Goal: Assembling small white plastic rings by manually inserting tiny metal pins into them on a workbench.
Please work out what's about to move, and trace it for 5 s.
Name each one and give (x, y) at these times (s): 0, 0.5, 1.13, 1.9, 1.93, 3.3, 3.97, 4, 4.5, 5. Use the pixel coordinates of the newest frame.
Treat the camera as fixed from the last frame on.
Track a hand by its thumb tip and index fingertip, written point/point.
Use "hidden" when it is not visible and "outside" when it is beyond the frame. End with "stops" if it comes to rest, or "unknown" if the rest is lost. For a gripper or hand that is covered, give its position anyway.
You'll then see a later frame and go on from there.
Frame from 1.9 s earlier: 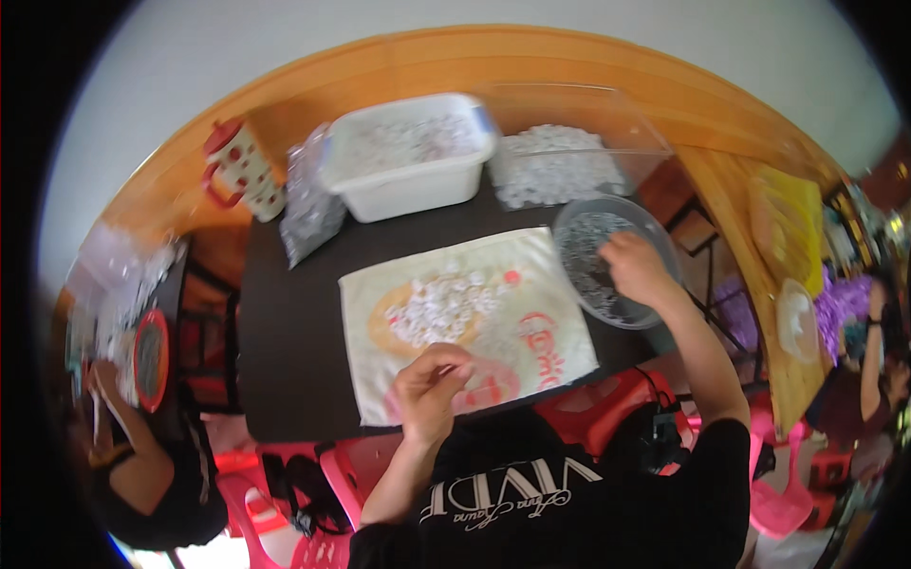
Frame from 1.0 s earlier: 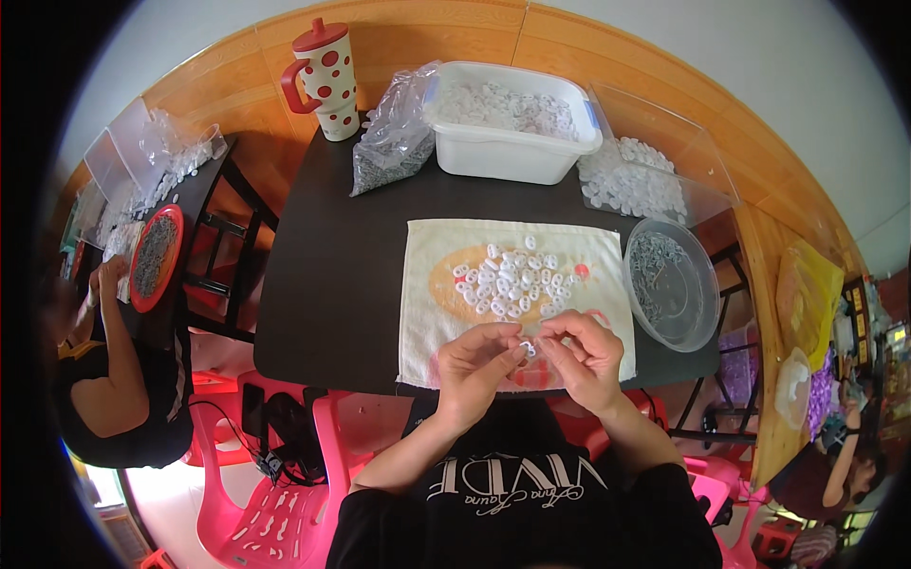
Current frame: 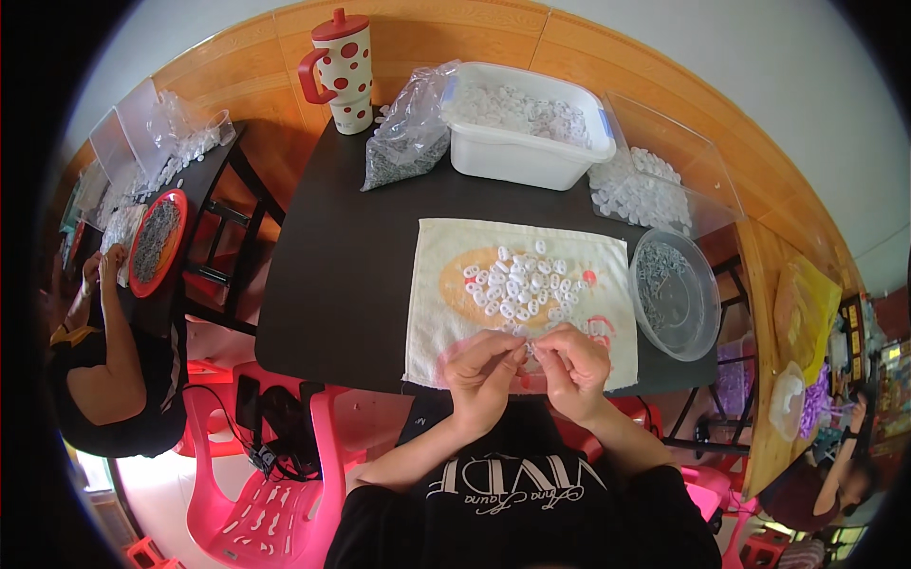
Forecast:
small white plastic ring base: (527, 350) (530, 347) (528, 347) (503, 335) (501, 333) (541, 357) (532, 351) (532, 351) (519, 355) hidden
white oval plastic ring cap: hidden hidden hidden hidden hidden (549, 338) (537, 346) (537, 346) (521, 354) hidden
left hand: (520, 351)/(524, 341) (521, 351)/(526, 338) (520, 353)/(523, 340) (495, 339)/(501, 322) (494, 339)/(499, 321) (531, 362)/(539, 330) (525, 360)/(530, 335) (524, 360)/(529, 335) (508, 363)/(522, 336) (496, 365)/(507, 358)
right hand: (540, 346)/(540, 345) (543, 343)/(542, 334) (534, 340)/(537, 339) (547, 346)/(540, 332) (544, 345)/(537, 330) (558, 339)/(548, 332) (547, 354)/(538, 342) (546, 355)/(538, 342) (537, 360)/(525, 351) (526, 377)/(518, 366)

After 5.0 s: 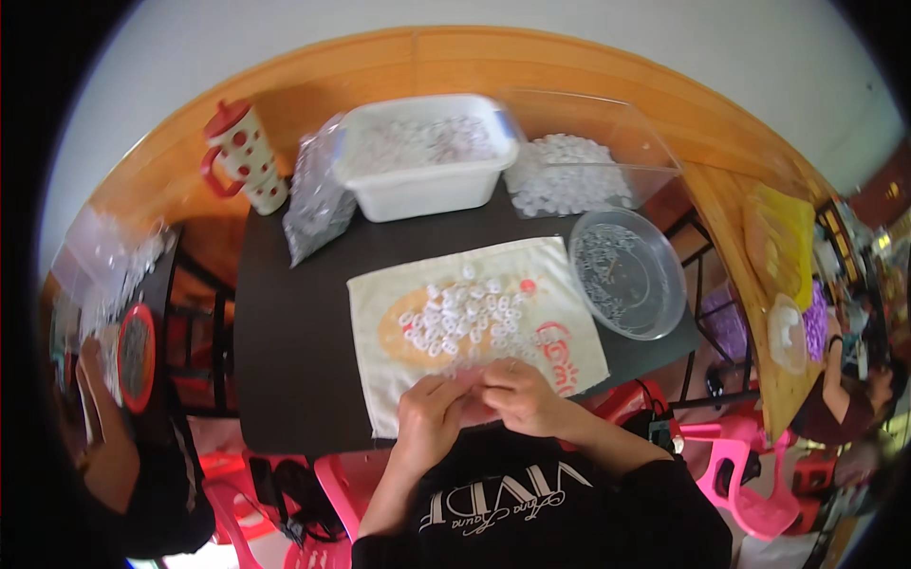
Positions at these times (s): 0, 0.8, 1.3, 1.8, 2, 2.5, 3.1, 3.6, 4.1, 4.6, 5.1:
tiny metal pin: hidden hidden hidden hidden hidden hidden hidden (642, 272) (523, 359) (485, 372) (478, 379)
left hand: (459, 398)/(467, 389) (465, 399)/(466, 386) (451, 397)/(435, 373) (440, 395)/(417, 367) (440, 393)/(422, 367) (476, 394)/(481, 376) (490, 394)/(493, 375) (489, 388)/(489, 372) (489, 384)/(490, 366) (478, 390)/(476, 374) (474, 392)/(474, 381)
right hand: (493, 402)/(481, 394) (540, 328)/(541, 332) (539, 305)/(522, 286) (524, 289)/(509, 277) (517, 300)/(511, 295) (499, 392)/(490, 388) (613, 302)/(612, 293) (630, 279)/(630, 278) (536, 355)/(534, 355) (492, 375)/(493, 376) (486, 377)/(485, 380)

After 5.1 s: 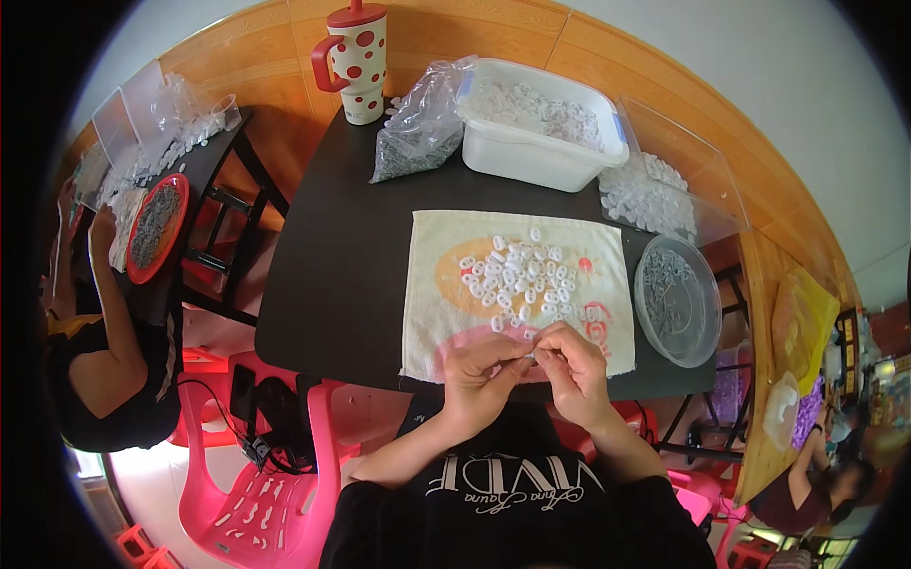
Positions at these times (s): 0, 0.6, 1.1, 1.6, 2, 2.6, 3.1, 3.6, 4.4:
small white plastic ring base: (530, 356) (528, 352) (499, 336) (495, 335) (528, 344) (525, 347) (525, 358) (526, 357) (517, 356)
white oval plastic ring cap: hidden hidden hidden hidden (541, 328) (533, 338) (528, 350) (529, 350) (518, 353)
left hand: (523, 362)/(529, 351) (519, 360)/(527, 346) (500, 349)/(503, 331) (492, 344)/(493, 328) (526, 354)/(528, 321) (524, 357)/(526, 327) (521, 366)/(526, 336) (522, 368)/(528, 338) (510, 367)/(519, 339)
right hand: (541, 351)/(540, 353) (543, 346)/(540, 332) (571, 318)/(570, 305) (548, 322)/(534, 306) (548, 334)/(542, 320) (544, 343)/(539, 332) (538, 354)/(532, 345) (541, 355)/(535, 345) (530, 357)/(525, 351)

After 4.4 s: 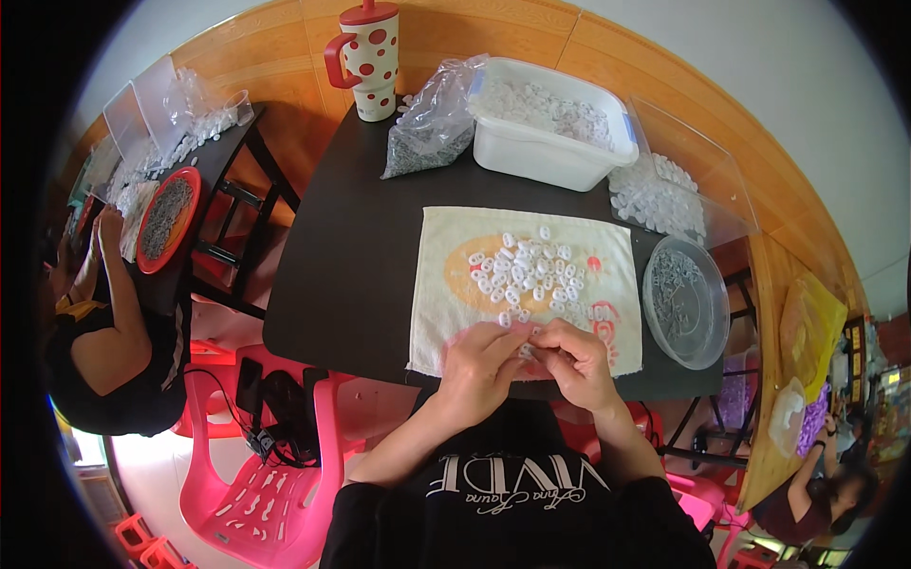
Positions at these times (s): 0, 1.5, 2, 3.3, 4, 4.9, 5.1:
left hand: (518, 361)/(528, 333) (491, 365)/(498, 362) (495, 355)/(503, 347) (499, 361)/(508, 353) (499, 346)/(503, 337) (547, 353)/(555, 344) (548, 346)/(559, 336)
right hand: (538, 352)/(533, 345) (518, 376)/(516, 367) (560, 351)/(556, 350) (575, 316)/(575, 309) (579, 290)/(576, 282) (583, 356)/(589, 349) (664, 319)/(666, 311)

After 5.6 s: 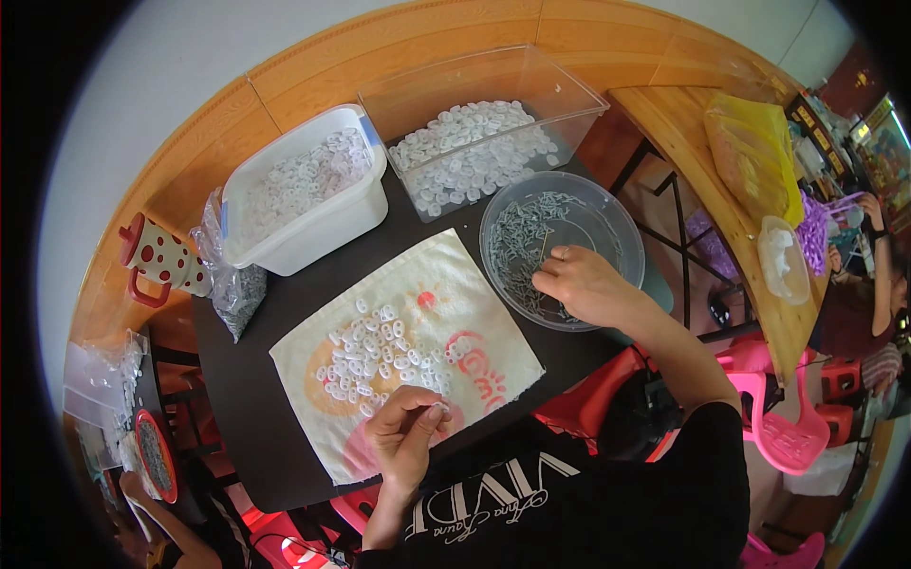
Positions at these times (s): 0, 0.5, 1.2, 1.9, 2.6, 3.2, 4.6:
small white plastic ring base: (443, 410) (435, 402) (413, 403) (403, 408) (399, 409) (360, 412) (398, 419)
tiny metal pin: hidden hidden (417, 397) (402, 403) (380, 405) hidden hidden
left hand: (436, 410)/(435, 400) (434, 407)/(431, 396) (417, 414)/(406, 393) (409, 418)/(393, 404) (403, 421)/(388, 408) (368, 423)/(351, 408) (400, 428)/(391, 412)
right hand: (561, 293)/(553, 289) (559, 269)/(546, 269) (424, 390)/(408, 390) (412, 399)/(403, 398) (397, 405)/(373, 402) (422, 369)/(409, 360) (472, 374)/(459, 370)

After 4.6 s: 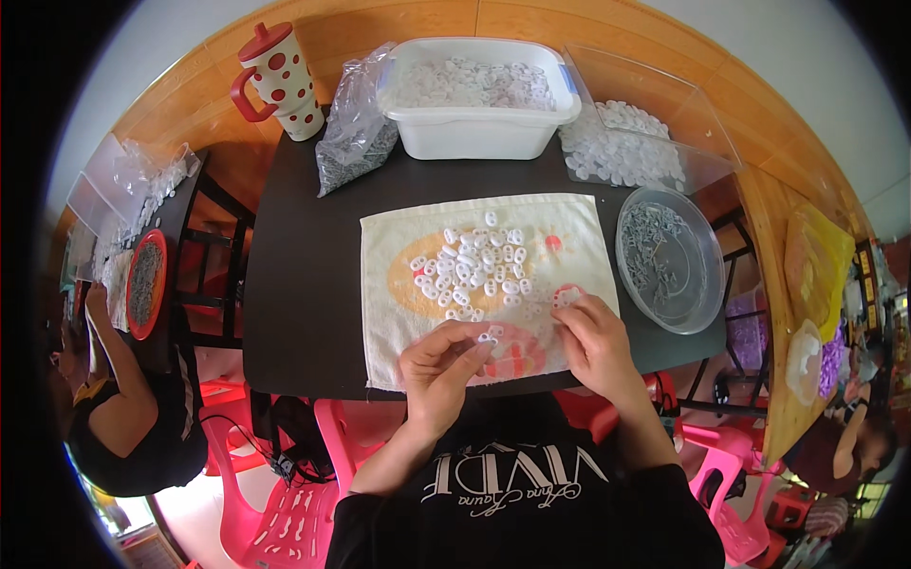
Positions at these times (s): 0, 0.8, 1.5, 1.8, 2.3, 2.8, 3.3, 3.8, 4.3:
small white plastic ring base: (487, 339) (520, 349) (517, 354) (517, 354) (518, 358) (510, 347) hidden hidden hidden
white oval plastic ring cap: hidden (538, 333) (533, 341) (527, 345) (521, 353) (513, 344) hidden hidden hidden
left hand: (482, 349)/(485, 328) (519, 362)/(523, 329) (517, 367)/(518, 336) (514, 368)/(514, 337) (517, 370)/(514, 340) (504, 356)/(502, 328) (478, 356)/(494, 335) (473, 364)/(488, 348) (472, 365)/(483, 354)
right hand: (565, 327)/(560, 317) (546, 337)/(536, 322) (542, 345)/(530, 330) (538, 346)/(525, 332) (531, 353)/(519, 339) (528, 347)/(510, 334) (512, 368)/(499, 351) (503, 383)/(496, 365) (504, 381)/(501, 369)

